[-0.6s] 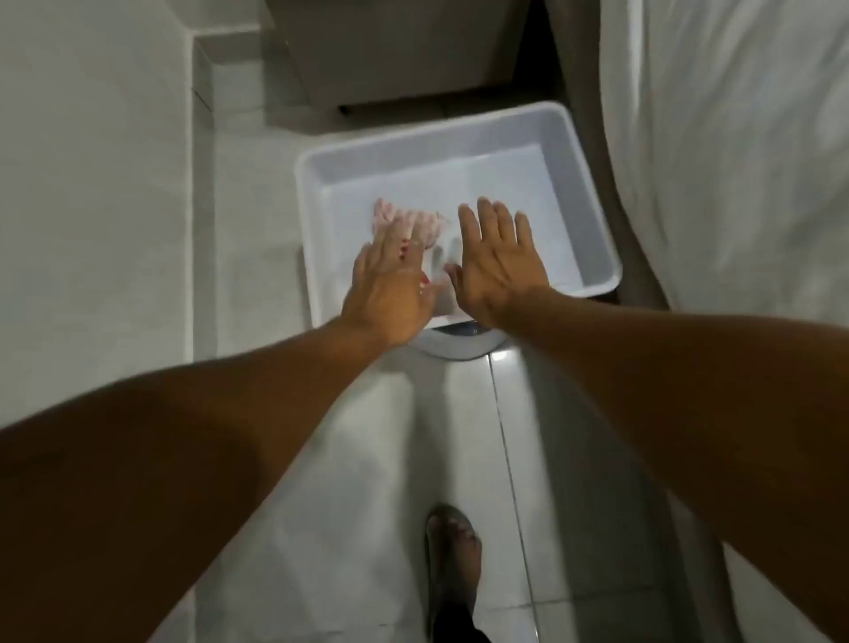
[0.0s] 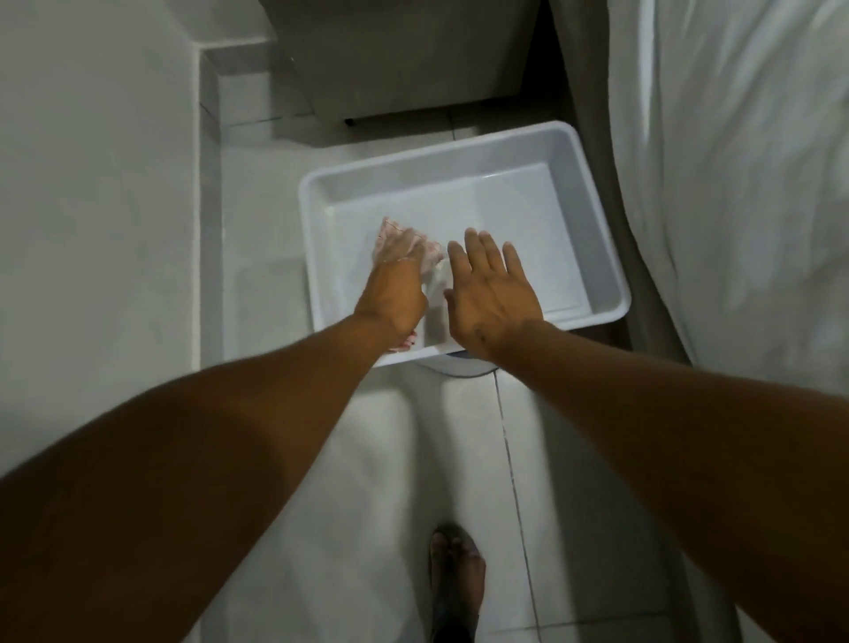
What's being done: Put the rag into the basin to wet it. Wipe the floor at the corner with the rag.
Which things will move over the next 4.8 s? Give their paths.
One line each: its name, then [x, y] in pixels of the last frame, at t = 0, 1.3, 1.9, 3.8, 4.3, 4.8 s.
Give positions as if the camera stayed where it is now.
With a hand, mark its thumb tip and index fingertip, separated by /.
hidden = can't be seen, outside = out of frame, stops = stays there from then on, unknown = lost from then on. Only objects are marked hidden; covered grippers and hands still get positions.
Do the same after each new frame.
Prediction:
pink and white checkered rag: [409, 252] [246, 547] [246, 515] [240, 493] [242, 448] [246, 428]
left hand: [412, 282]/[417, 229] [265, 573]/[238, 549] [246, 538]/[242, 507] [246, 514]/[236, 486] [246, 458]/[233, 442] [254, 443]/[237, 428]
right hand: [449, 285]/[456, 236] [312, 531]/[319, 485] [307, 516]/[300, 471] stops

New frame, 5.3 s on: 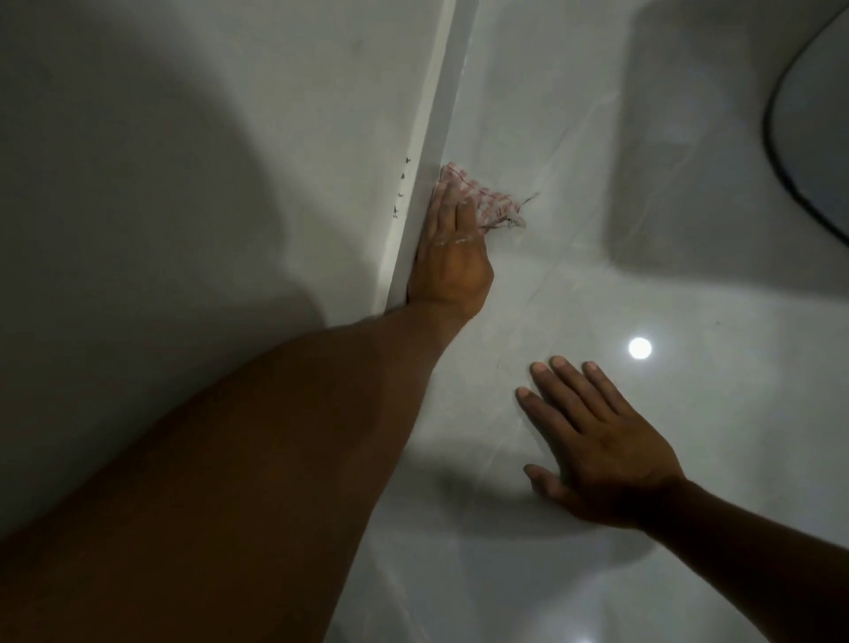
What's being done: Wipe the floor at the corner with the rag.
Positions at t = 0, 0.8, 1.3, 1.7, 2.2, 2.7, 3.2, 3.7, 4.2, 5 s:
pink and white checkered rag: [475, 206] [474, 170] [478, 225] [476, 164] [447, 306] [476, 136] [422, 418] [469, 164] [411, 473] [425, 383]
left hand: [473, 231]/[460, 192] [478, 205]/[488, 159] [465, 265]/[495, 218] [471, 200]/[477, 147] [442, 349]/[456, 297] [475, 176]/[489, 121] [436, 442]/[437, 410] [472, 207]/[486, 158] [424, 505]/[425, 462] [429, 420]/[438, 380]

